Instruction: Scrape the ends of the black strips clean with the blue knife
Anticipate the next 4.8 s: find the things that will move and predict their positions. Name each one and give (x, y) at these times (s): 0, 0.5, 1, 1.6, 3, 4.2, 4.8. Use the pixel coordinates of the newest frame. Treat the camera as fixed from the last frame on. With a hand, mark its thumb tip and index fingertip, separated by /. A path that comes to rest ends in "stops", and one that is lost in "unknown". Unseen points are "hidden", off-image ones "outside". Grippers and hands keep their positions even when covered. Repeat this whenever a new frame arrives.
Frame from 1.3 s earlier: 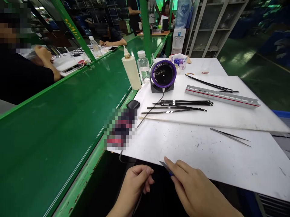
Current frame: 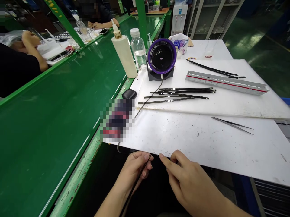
blue utility knife: hidden (168, 165) (166, 171) (171, 161) hidden (158, 150) hidden
thin black strip: (133, 189) (131, 193) (127, 203) (134, 195) (141, 183) (144, 183) (140, 188)
left hand: (151, 155)/(153, 159) (152, 157)/(153, 164) (151, 160)/(153, 166) (153, 154)/(156, 161) (155, 151)/(155, 160) (155, 151)/(155, 157) (155, 151)/(155, 156)
right hand: (172, 172)/(158, 156) (173, 171)/(161, 156) (167, 173)/(159, 162) (172, 163)/(159, 156) (171, 162)/(158, 159) (170, 161)/(158, 155) (172, 161)/(160, 156)

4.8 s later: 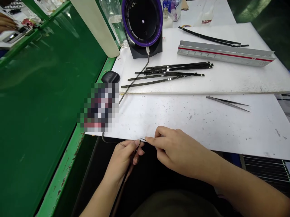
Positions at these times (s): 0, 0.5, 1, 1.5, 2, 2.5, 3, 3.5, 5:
blue utility knife: hidden hidden (144, 141) (144, 142) (144, 142) hidden hidden hidden (170, 155)
thin black strip: (125, 178) (125, 178) (125, 181) (126, 180) (128, 177) (128, 176) (126, 178) (125, 182) (142, 161)
left hand: (141, 140)/(143, 145) (141, 139)/(143, 145) (141, 139)/(143, 145) (142, 140)/(144, 144) (142, 140)/(143, 144) (142, 140)/(144, 145) (142, 140)/(144, 144) (142, 141)/(143, 145) (146, 163)/(142, 166)
right hand: (159, 149)/(146, 145) (157, 149)/(146, 146) (158, 149)/(146, 143) (157, 149)/(147, 148) (158, 149)/(146, 142) (159, 150)/(146, 144) (156, 150)/(144, 145) (159, 152)/(147, 144) (162, 151)/(158, 141)

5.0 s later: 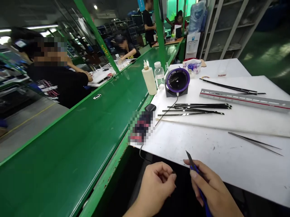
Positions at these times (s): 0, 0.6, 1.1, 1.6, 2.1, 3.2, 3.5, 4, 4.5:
blue utility knife: (197, 175) (192, 170) (188, 168) (189, 162) (183, 163) (183, 168) (183, 169) (181, 168) hidden
thin black strip: (173, 174) (170, 191) (169, 190) (165, 167) (156, 186) (155, 186) (156, 186) (154, 187) (154, 188)
left hand: (177, 176)/(172, 178) (179, 173)/(178, 177) (177, 174)/(179, 177) (168, 165)/(167, 166) (167, 160)/(169, 166) (170, 158)/(169, 166) stops
right hand: (190, 168)/(185, 161) (178, 167)/(181, 176) (176, 166)/(180, 177) (187, 163)/(178, 150) (183, 166)/(171, 161) (183, 169)/(169, 164) (183, 168)/(171, 166) stops

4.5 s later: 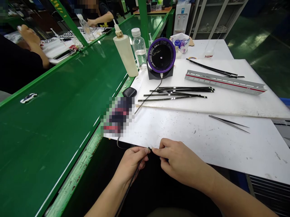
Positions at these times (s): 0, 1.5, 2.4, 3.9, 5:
thin black strip: (131, 182) (130, 182) (146, 167) (128, 181) (128, 184)
left hand: (150, 148)/(149, 153) (149, 149)/(149, 153) (151, 166)/(151, 166) (149, 147)/(150, 152) (149, 147)/(150, 152)
right hand: (164, 156)/(152, 157) (164, 160)/(151, 155) (152, 158)/(154, 164) (160, 155)/(151, 153) (160, 157)/(150, 154)

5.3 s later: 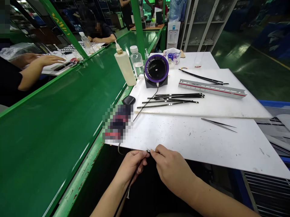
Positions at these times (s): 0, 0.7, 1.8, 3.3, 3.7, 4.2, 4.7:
thin black strip: (130, 184) (128, 186) (137, 186) (129, 188) (130, 191) (130, 191) (128, 194)
left hand: (148, 150)/(149, 156) (147, 153)/(148, 158) (149, 164)/(153, 168) (150, 152)/(149, 157) stops
right hand: (160, 158)/(150, 156) (160, 159)/(150, 157) (151, 156)/(155, 165) (159, 156)/(149, 154) stops

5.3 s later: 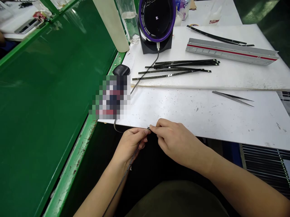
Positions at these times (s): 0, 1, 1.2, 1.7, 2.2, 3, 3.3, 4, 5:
blue utility knife: hidden (171, 148) (170, 148) (155, 135) hidden hidden (154, 135) (166, 143) (168, 137)
thin black strip: (127, 171) (112, 194) (110, 194) (121, 170) (121, 168) (119, 170) (114, 176) (113, 178) (144, 144)
left hand: (149, 130)/(148, 135) (141, 143)/(148, 149) (137, 138)/(144, 144) (144, 130)/(146, 133) (145, 130)/(146, 133) (145, 130)/(145, 135) (141, 133)/(143, 136) (136, 138)/(145, 144) (147, 144)/(150, 140)
right hand: (160, 135)/(149, 132) (162, 154)/(141, 141) (162, 150)/(142, 141) (158, 135)/(150, 136) (156, 134)/(146, 132) (157, 137)/(149, 138) (157, 136)/(147, 132) (157, 141)/(145, 136) (151, 133)/(153, 139)

